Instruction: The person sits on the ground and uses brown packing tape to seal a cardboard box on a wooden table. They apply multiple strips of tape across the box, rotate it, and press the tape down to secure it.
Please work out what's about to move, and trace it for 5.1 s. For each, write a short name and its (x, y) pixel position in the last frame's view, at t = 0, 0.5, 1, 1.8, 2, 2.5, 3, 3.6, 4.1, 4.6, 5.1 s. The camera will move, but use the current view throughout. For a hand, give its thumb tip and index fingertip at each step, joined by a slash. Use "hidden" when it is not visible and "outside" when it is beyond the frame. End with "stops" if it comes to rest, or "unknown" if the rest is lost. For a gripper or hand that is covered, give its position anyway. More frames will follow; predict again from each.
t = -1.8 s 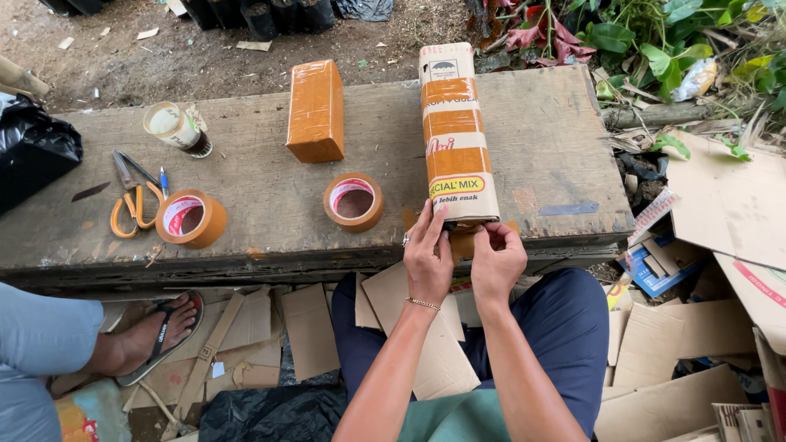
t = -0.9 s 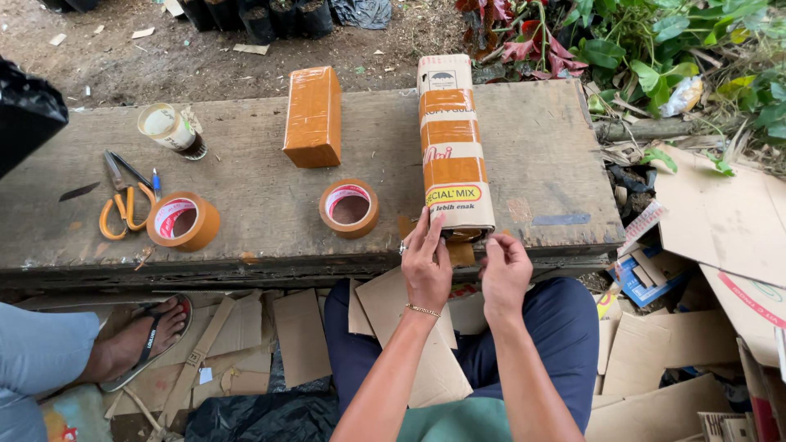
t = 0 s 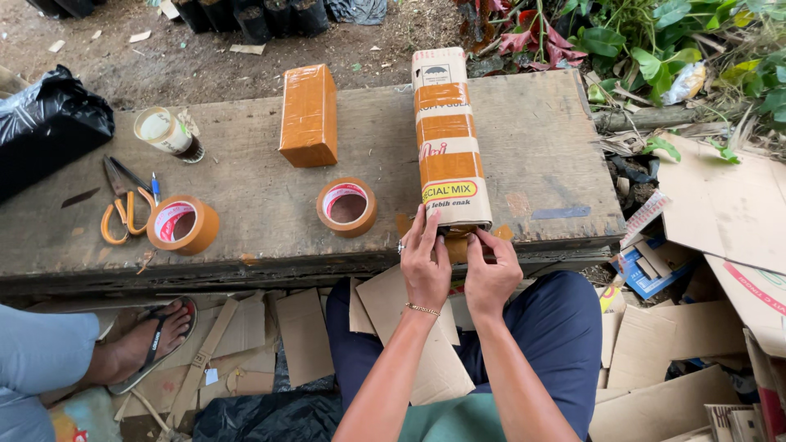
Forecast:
left hand: (438, 238)/(435, 211) (440, 239)/(436, 212) (423, 243)/(417, 213) (442, 242)/(442, 239) (442, 239)/(443, 240) (439, 235)/(440, 237) (441, 237)/(441, 240) (439, 238)/(439, 239) (439, 236)/(439, 238) (441, 236)/(441, 238) (433, 234)/(429, 236)
right hand: (473, 237)/(479, 229) (478, 229)/(476, 235) (509, 241)/(508, 235) (475, 245)/(475, 242) (475, 246)/(473, 244) (467, 242)/(461, 239) (465, 242)/(465, 244) (461, 238)/(469, 249) (465, 241)/(464, 242) (465, 242)/(464, 245) (478, 232)/(482, 235)

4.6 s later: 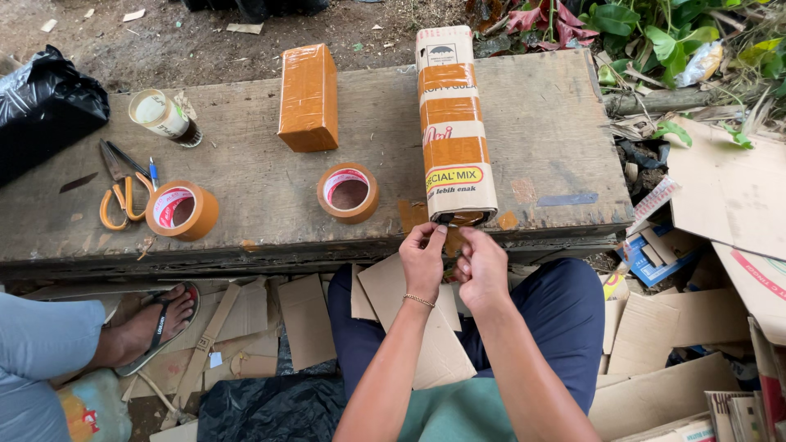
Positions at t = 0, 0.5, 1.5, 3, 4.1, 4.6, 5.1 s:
right hand: (467, 233)/(466, 236) (481, 223)/(485, 226) (496, 223)/(498, 225) (453, 225)/(462, 238) (468, 231)/(469, 229) (451, 231)/(457, 225) (452, 228)/(457, 230)

